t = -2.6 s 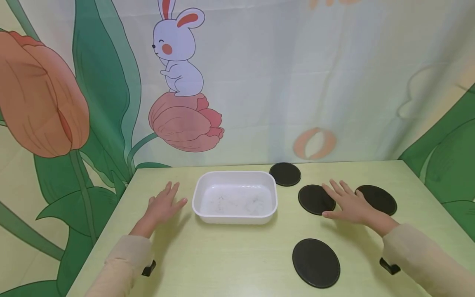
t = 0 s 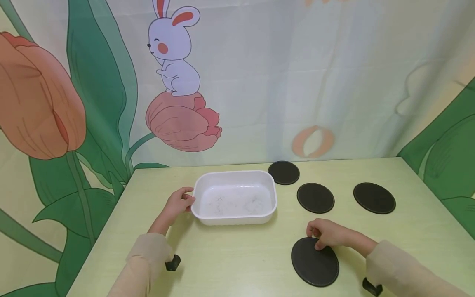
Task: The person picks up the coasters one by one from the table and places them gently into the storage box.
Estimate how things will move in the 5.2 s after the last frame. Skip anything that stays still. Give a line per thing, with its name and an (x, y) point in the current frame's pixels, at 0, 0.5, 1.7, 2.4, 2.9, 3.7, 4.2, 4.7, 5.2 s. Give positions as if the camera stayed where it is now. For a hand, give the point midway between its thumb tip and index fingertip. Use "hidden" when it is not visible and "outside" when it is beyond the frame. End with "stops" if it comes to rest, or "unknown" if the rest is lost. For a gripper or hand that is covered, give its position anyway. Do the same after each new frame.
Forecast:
round black coaster: (315, 262) (316, 262) (297, 228) (272, 208) (255, 199) (236, 194) (234, 195) (233, 198) (233, 200)
right hand: (307, 235) (309, 234) (300, 206) (280, 190) (266, 185) (250, 185) (247, 186) (247, 190) (247, 186)

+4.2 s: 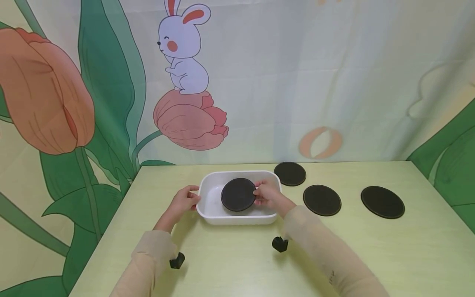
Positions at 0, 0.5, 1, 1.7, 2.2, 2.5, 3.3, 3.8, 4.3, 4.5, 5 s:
right hand: (252, 186) (253, 190) (253, 186) (263, 180) (278, 176) (289, 175) (310, 177) (316, 180) (320, 182) (321, 184) (321, 190)

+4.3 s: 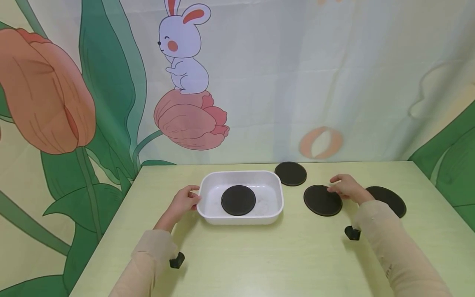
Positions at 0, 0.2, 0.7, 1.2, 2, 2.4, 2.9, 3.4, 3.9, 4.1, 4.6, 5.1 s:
round black coaster: (323, 200) (323, 200) (322, 201) (322, 204) (324, 197) (319, 190) (301, 188) (277, 189) (259, 190) (254, 190) (245, 190) (240, 195)
right hand: (321, 182) (322, 184) (322, 190) (322, 191) (328, 183) (324, 177) (306, 174) (286, 175) (269, 176) (265, 177) (258, 179) (253, 184)

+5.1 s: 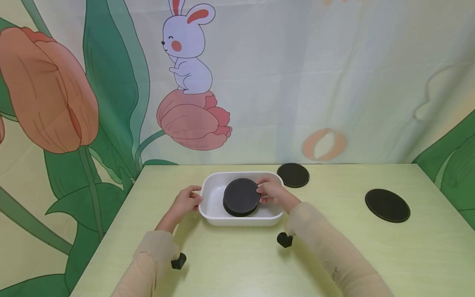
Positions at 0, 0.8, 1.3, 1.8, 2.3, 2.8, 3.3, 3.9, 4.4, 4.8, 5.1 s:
round black coaster: (293, 175) (293, 175) (293, 175) (293, 175) (293, 175) (293, 175) (293, 174) (294, 176) (299, 182) (303, 188) (306, 193)
right hand: (255, 185) (253, 188) (257, 188) (255, 179) (268, 167) (284, 166) (286, 174) (286, 182) (292, 188) (297, 194) (301, 198)

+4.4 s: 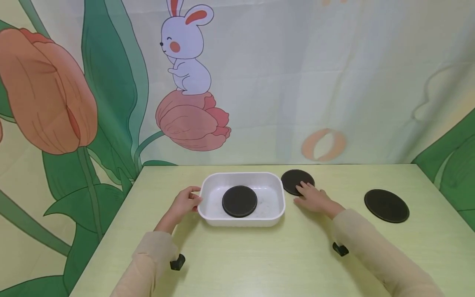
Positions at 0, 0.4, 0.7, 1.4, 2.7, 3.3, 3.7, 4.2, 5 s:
round black coaster: (298, 182) (302, 188) (305, 193) (306, 193) (304, 201) (305, 203) (307, 203) (308, 199) (298, 188)
right hand: (291, 188) (296, 194) (300, 199) (305, 180) (305, 190) (308, 192) (310, 190) (312, 184) (306, 175)

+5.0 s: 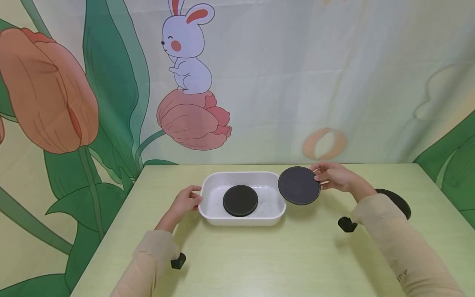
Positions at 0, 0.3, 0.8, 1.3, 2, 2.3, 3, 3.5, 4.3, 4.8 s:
round black coaster: (299, 186) (289, 185) (271, 188) (255, 191) (243, 192) (242, 194) (241, 198) stops
right hand: (306, 173) (297, 173) (279, 175) (266, 177) (256, 182) (255, 184) (255, 189) (255, 182) (273, 178) (290, 176)

